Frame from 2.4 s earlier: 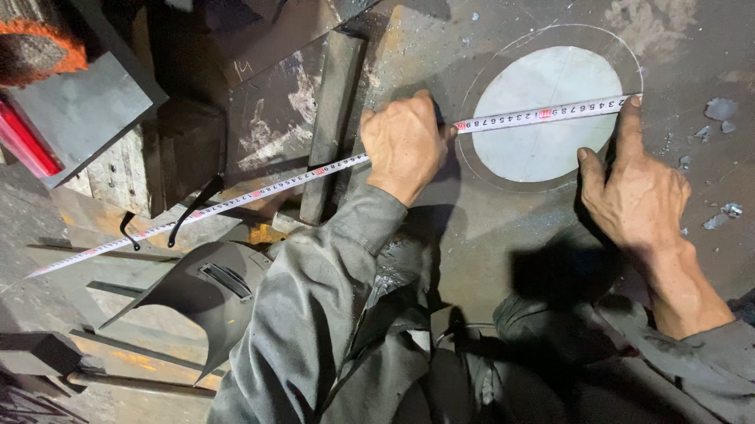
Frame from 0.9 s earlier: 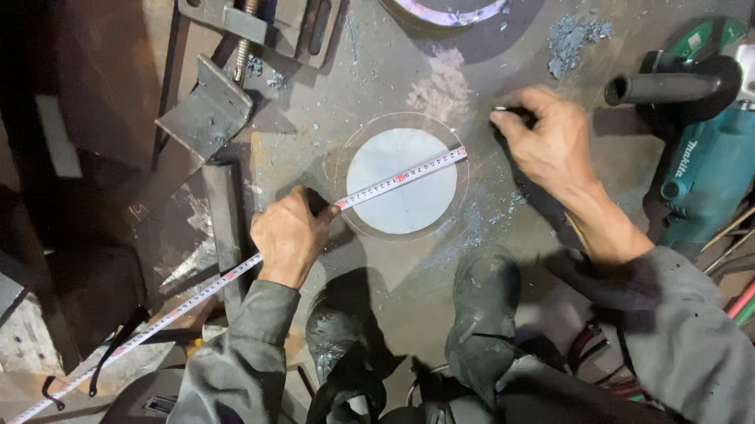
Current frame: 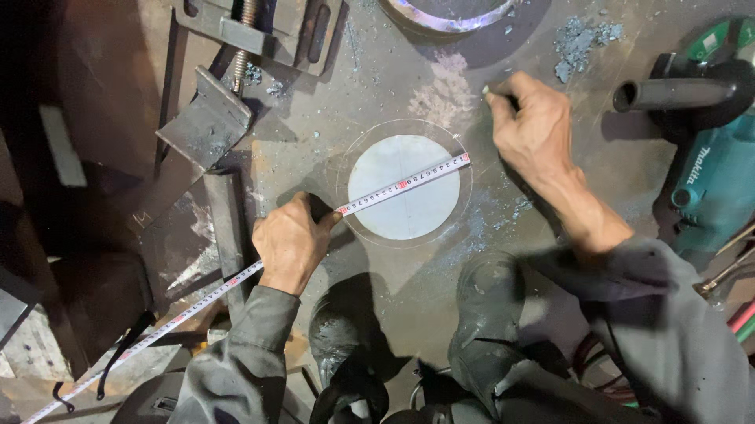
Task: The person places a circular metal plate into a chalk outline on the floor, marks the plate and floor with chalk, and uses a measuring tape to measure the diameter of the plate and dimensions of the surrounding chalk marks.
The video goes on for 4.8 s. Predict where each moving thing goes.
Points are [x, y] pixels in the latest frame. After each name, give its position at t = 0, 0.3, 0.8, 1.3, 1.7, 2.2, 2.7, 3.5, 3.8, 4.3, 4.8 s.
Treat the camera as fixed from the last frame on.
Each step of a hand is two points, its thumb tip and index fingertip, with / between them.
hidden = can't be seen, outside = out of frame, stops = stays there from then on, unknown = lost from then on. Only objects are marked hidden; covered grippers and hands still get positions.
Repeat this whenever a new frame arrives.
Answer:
small white chalk piece: [487, 91] [491, 93] [496, 104] [496, 94] [484, 157] [484, 140] [459, 133] [484, 139] [493, 140] [477, 135] [473, 141]
right hand: [493, 98]/[496, 103] [495, 98]/[501, 105] [506, 102]/[510, 106] [504, 98]/[513, 104] [486, 159]/[493, 154] [488, 142]/[492, 137] [468, 133]/[468, 134] [486, 143]/[498, 144] [490, 138]/[501, 137] [480, 135]/[491, 132] [480, 142]/[489, 147]

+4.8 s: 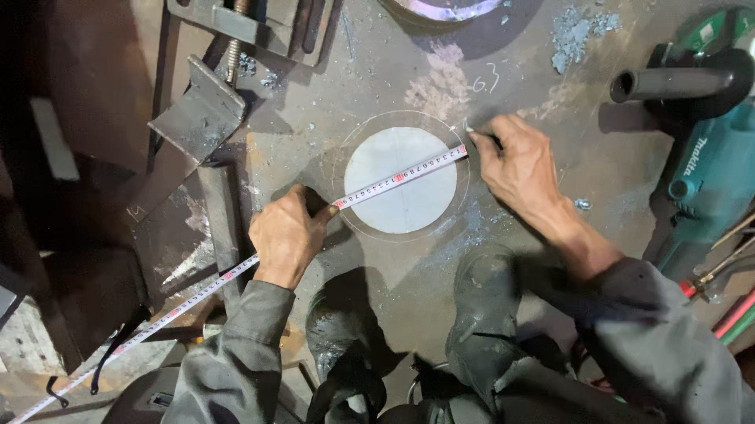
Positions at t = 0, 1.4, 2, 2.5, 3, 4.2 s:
small white chalk piece: [471, 131] [495, 114] [515, 100] [505, 119] [520, 142] [476, 215]
right hand: [477, 132]/[487, 137] [501, 116]/[512, 120] [518, 105]/[535, 119] [512, 123]/[521, 132] [529, 148]/[535, 151] [477, 220]/[480, 209]

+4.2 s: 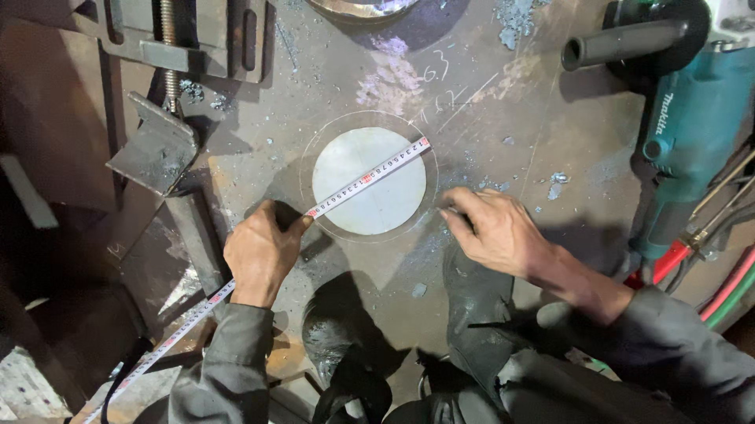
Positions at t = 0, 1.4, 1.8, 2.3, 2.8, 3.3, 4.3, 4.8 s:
small white chalk piece: [445, 210] [458, 124] [460, 126] [453, 105] [459, 98] [467, 118] stops
right hand: [446, 214]/[449, 203] [459, 129]/[463, 122] [465, 131]/[479, 134] [460, 108]/[470, 111] [468, 101]/[477, 111] [472, 123]/[487, 125] [471, 126]/[479, 120] [469, 127]/[478, 124]

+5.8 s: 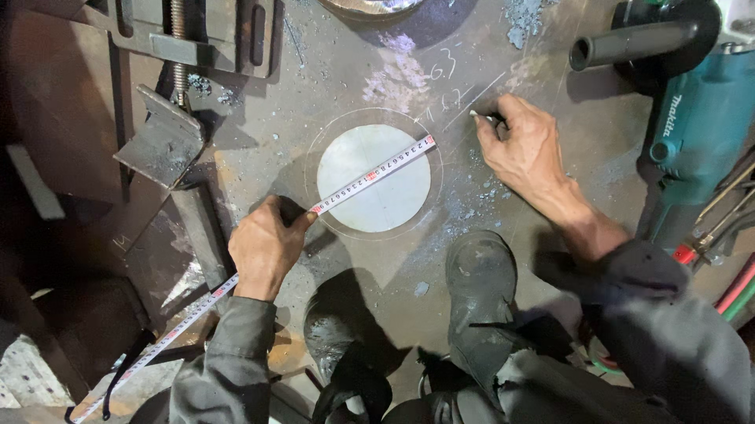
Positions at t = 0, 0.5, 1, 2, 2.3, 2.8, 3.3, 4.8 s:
small white chalk piece: [474, 114] [480, 129] [486, 135] [464, 156] [464, 162] [457, 178] [454, 183] [424, 221]
right hand: [479, 120]/[487, 115] [486, 132]/[495, 129] [491, 140]/[508, 146] [472, 159]/[470, 141] [471, 167]/[470, 148] [465, 183]/[464, 166] [462, 188]/[467, 178] [432, 228]/[431, 216]

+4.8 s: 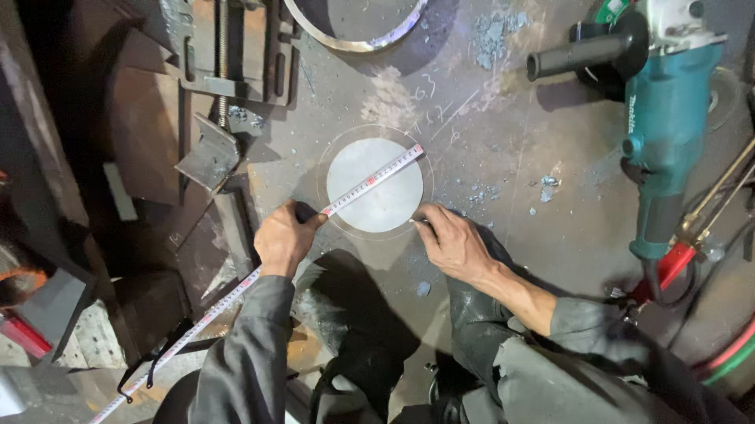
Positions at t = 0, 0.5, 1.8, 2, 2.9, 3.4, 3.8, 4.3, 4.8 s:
white measuring tape: [245, 284] [248, 282] [225, 298] [221, 303] [228, 292] stops
small white chalk piece: [413, 220] [410, 225] [405, 224] [405, 224] [434, 186] [431, 187] [423, 182] [417, 177] [413, 167]
right hand: [420, 226]/[420, 216] [415, 228]/[417, 220] [409, 227]/[413, 219] [409, 225]/[412, 215] [438, 188]/[446, 181] [437, 190]/[445, 183] [429, 187]/[438, 176] [422, 180]/[428, 169] [421, 171]/[426, 158]

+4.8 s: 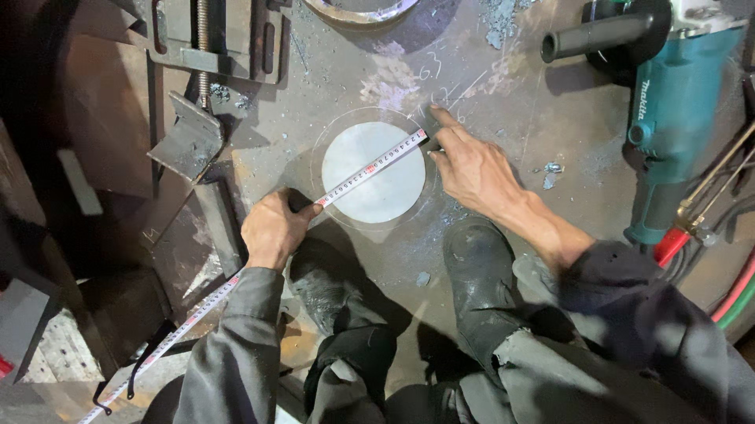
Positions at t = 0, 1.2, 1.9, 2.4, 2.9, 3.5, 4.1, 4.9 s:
small white chalk piece: [431, 153] [454, 130] [449, 130] [445, 130] [445, 130] [448, 150] [467, 177] [436, 167]
right hand: [439, 157]/[445, 144] [461, 133]/[465, 127] [452, 134]/[458, 128] [451, 134]/[457, 129] [449, 134]/[456, 128] [455, 155]/[460, 152] [462, 177]/[472, 176] [435, 174]/[420, 135]

